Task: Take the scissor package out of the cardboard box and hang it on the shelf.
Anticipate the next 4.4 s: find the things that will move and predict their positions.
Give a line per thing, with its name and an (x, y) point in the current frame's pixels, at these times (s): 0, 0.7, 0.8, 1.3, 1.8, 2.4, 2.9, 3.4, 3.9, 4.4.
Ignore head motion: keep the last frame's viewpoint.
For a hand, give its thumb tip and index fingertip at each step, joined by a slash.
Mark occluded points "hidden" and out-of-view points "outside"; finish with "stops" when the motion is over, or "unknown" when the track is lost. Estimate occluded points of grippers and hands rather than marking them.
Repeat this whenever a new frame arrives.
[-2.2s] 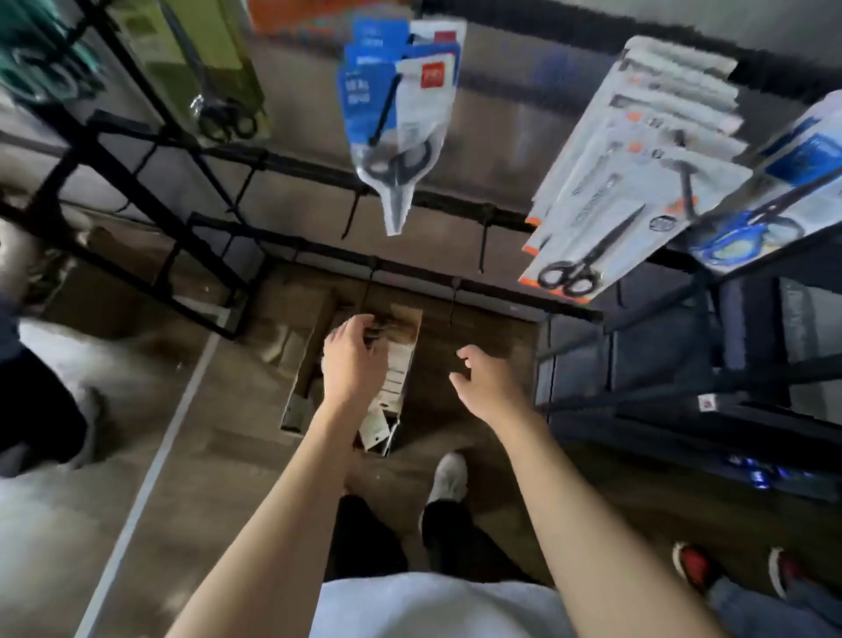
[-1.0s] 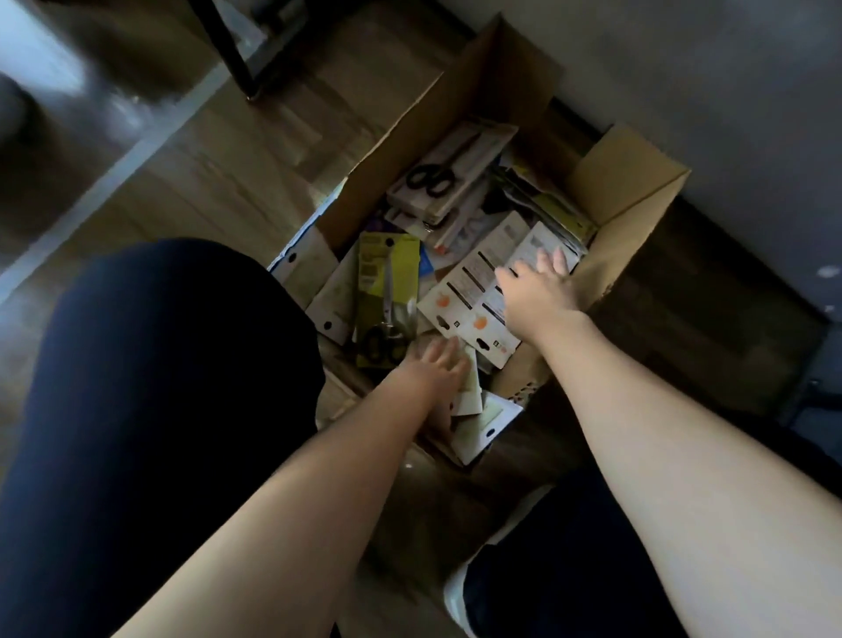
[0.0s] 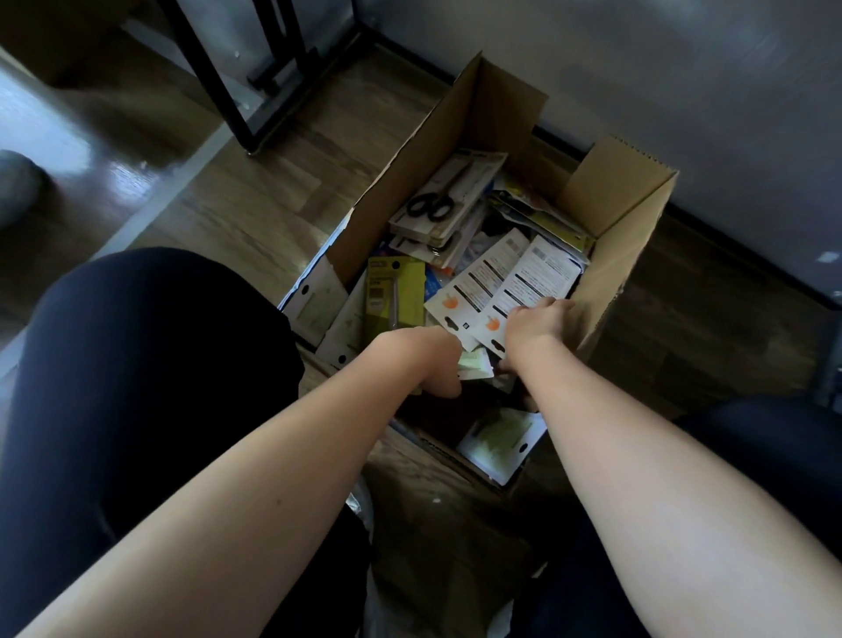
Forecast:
green-carded scissor package: (471, 364) (506, 314) (534, 257) hidden hidden hidden hidden hidden hidden hidden
white and orange scissor package: (526, 296) (542, 275) (570, 251) hidden hidden hidden hidden hidden hidden hidden
left hand: (454, 382)/(439, 370) (439, 318)/(454, 284) (440, 246)/(456, 218) unknown
right hand: (510, 350)/(529, 307) (588, 288)/(581, 255) (638, 267)/(618, 237) unknown

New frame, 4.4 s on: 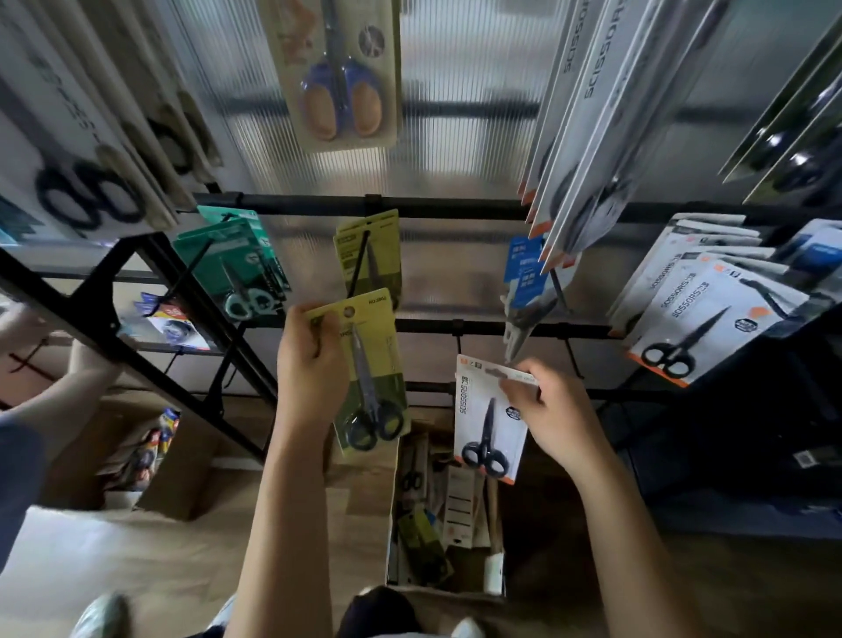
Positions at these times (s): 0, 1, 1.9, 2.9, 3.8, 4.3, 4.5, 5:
green-carded scissor package: (364, 375) (378, 299) (384, 284) stops
white and orange scissor package: (491, 418) (433, 409) (362, 405) (371, 355) (369, 345) stops
left hand: (327, 309)/(331, 307) (348, 249)/(340, 267) (278, 408)/(283, 409) (279, 396)/(284, 395) (414, 485)/(419, 470) (411, 492)/(438, 473) (415, 488)/(441, 484) (417, 486)/(437, 486)
right hand: (503, 379)/(505, 382) (445, 376)/(449, 378) (369, 379)/(372, 380) (383, 343)/(387, 355) (457, 526)/(465, 499) (460, 541)/(458, 506) (458, 540)/(456, 500) (465, 549)/(457, 506)

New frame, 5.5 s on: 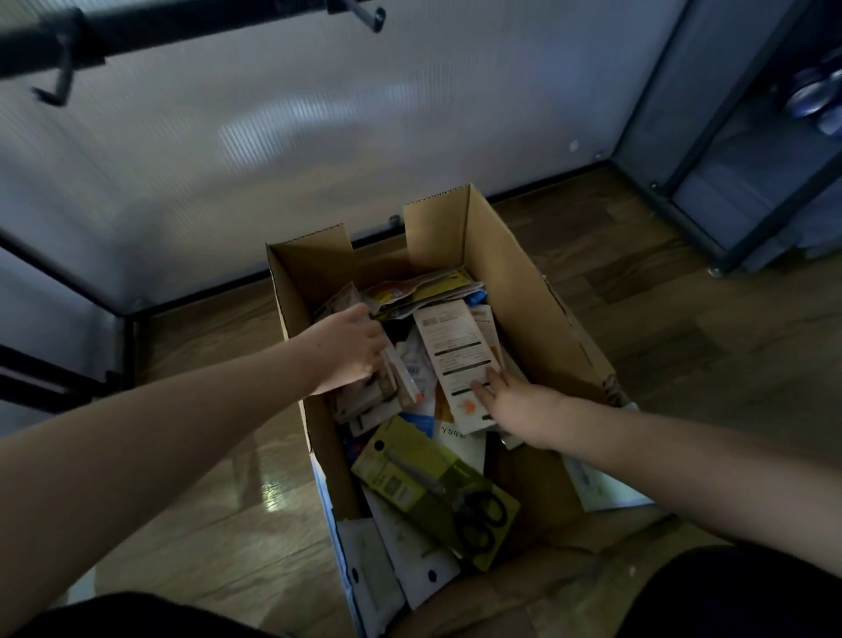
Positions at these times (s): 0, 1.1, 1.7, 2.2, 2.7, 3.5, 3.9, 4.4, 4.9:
white and orange scissor package: (460, 364) outside outside hidden hidden hidden hidden hidden hidden
scissor package with Japanese text: (368, 345) outside outside outside hidden hidden hidden hidden outside
right hand: (505, 417)/(472, 376) outside unknown

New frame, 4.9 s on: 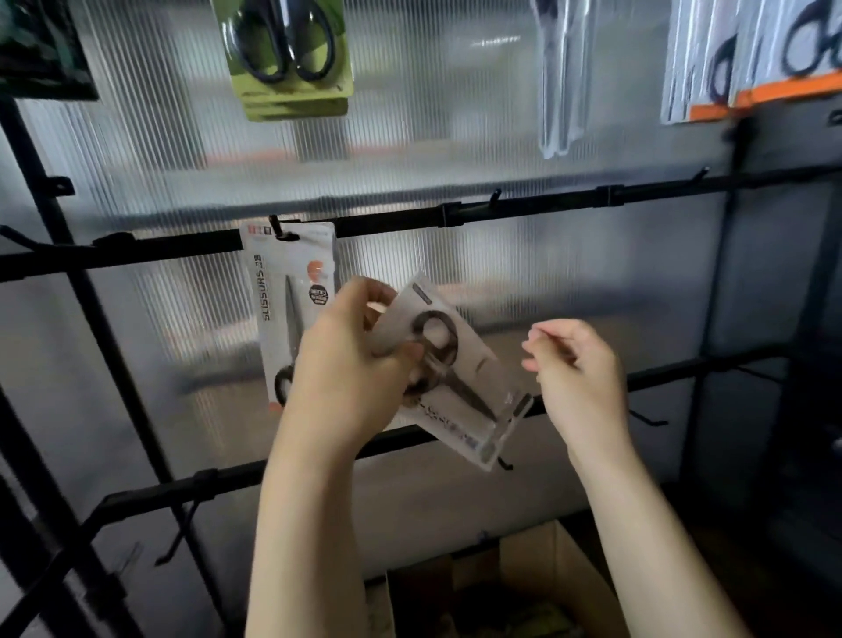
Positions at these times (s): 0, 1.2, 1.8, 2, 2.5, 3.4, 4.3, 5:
scissor package with Japanese text: (441, 372) (563, 375) (492, 292) (481, 319) (479, 319) (475, 296) stops
left hand: (413, 341)/(411, 303) (518, 395)/(486, 361) (486, 284)/(471, 325) (474, 301)/(460, 335) (472, 299)/(467, 318) (517, 438)/(486, 416) outside outside
right hand: (533, 332)/(527, 331) (666, 351)/(668, 330) (559, 365)/(582, 315) (546, 377)/(561, 333) (550, 382)/(562, 348) (530, 470)/(537, 431) outside outside

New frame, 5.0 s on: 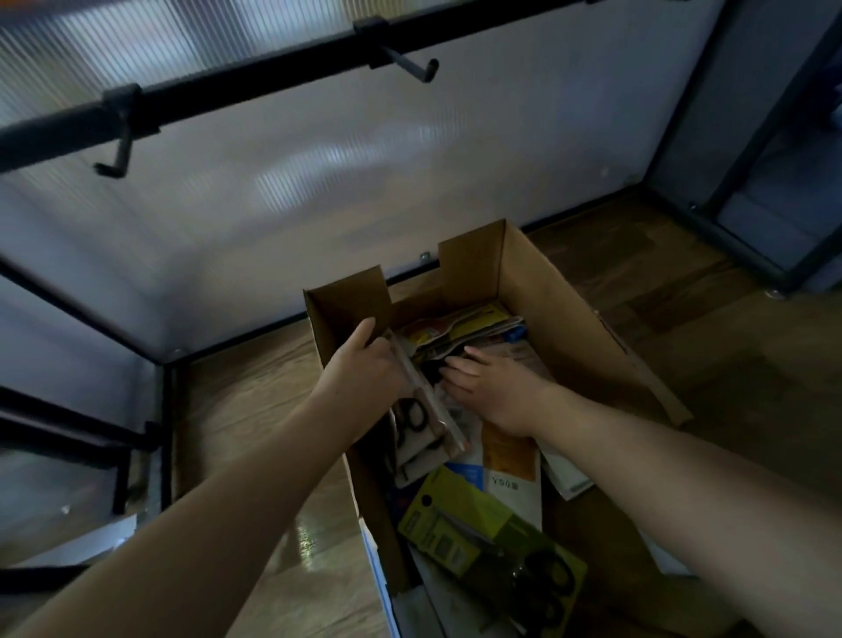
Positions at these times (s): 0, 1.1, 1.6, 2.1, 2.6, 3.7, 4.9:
scissor package with Japanese text: (421, 392) (408, 385) (435, 291) (340, 75) hidden outside hidden
scissor package with Japanese text: hidden (516, 359) (545, 361) (561, 186) hidden hidden hidden
left hand: (383, 379)/(390, 372) (343, 396)/(361, 381) (402, 297)/(389, 305) outside/(293, 16) unknown
right hand: (469, 399)/(436, 374) (537, 400)/(538, 382) (535, 338)/(533, 331) (592, 140)/(548, 171) outside outside unknown

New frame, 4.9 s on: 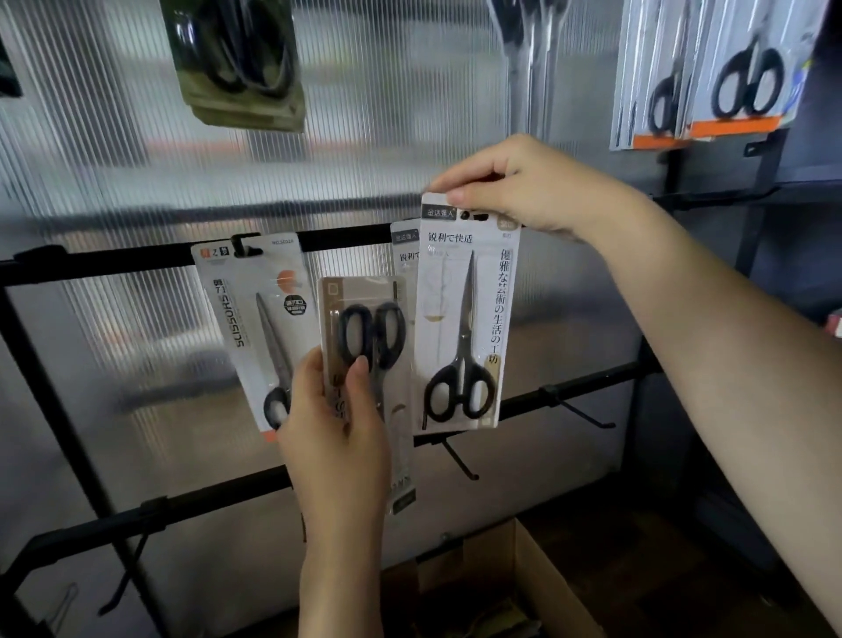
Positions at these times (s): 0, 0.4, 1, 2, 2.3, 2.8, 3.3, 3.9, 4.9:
scissor package with Japanese text: (371, 388) (368, 386) (358, 374) (438, 426) (448, 376) (389, 295) (359, 296) (362, 310) (413, 325)
scissor package with Japanese text: (464, 316) (460, 323) (454, 322) (487, 369) (487, 369) (487, 369) (487, 369) (487, 369) hidden
left hand: (357, 359)/(358, 347) (358, 356)/(356, 345) (351, 350)/(354, 355) (426, 376)/(367, 323) (453, 367)/(439, 348) (349, 332)/(324, 330) (320, 351)/(282, 339) (343, 376)/(317, 367) (466, 592)/(457, 575)
right hand: (447, 199)/(421, 193) (439, 212)/(424, 201) (430, 210)/(440, 198) (529, 397)/(535, 378) (546, 444)/(544, 443) (524, 436)/(520, 426) (525, 431)/(520, 418) (526, 435)/(520, 420) (501, 636)/(503, 615)

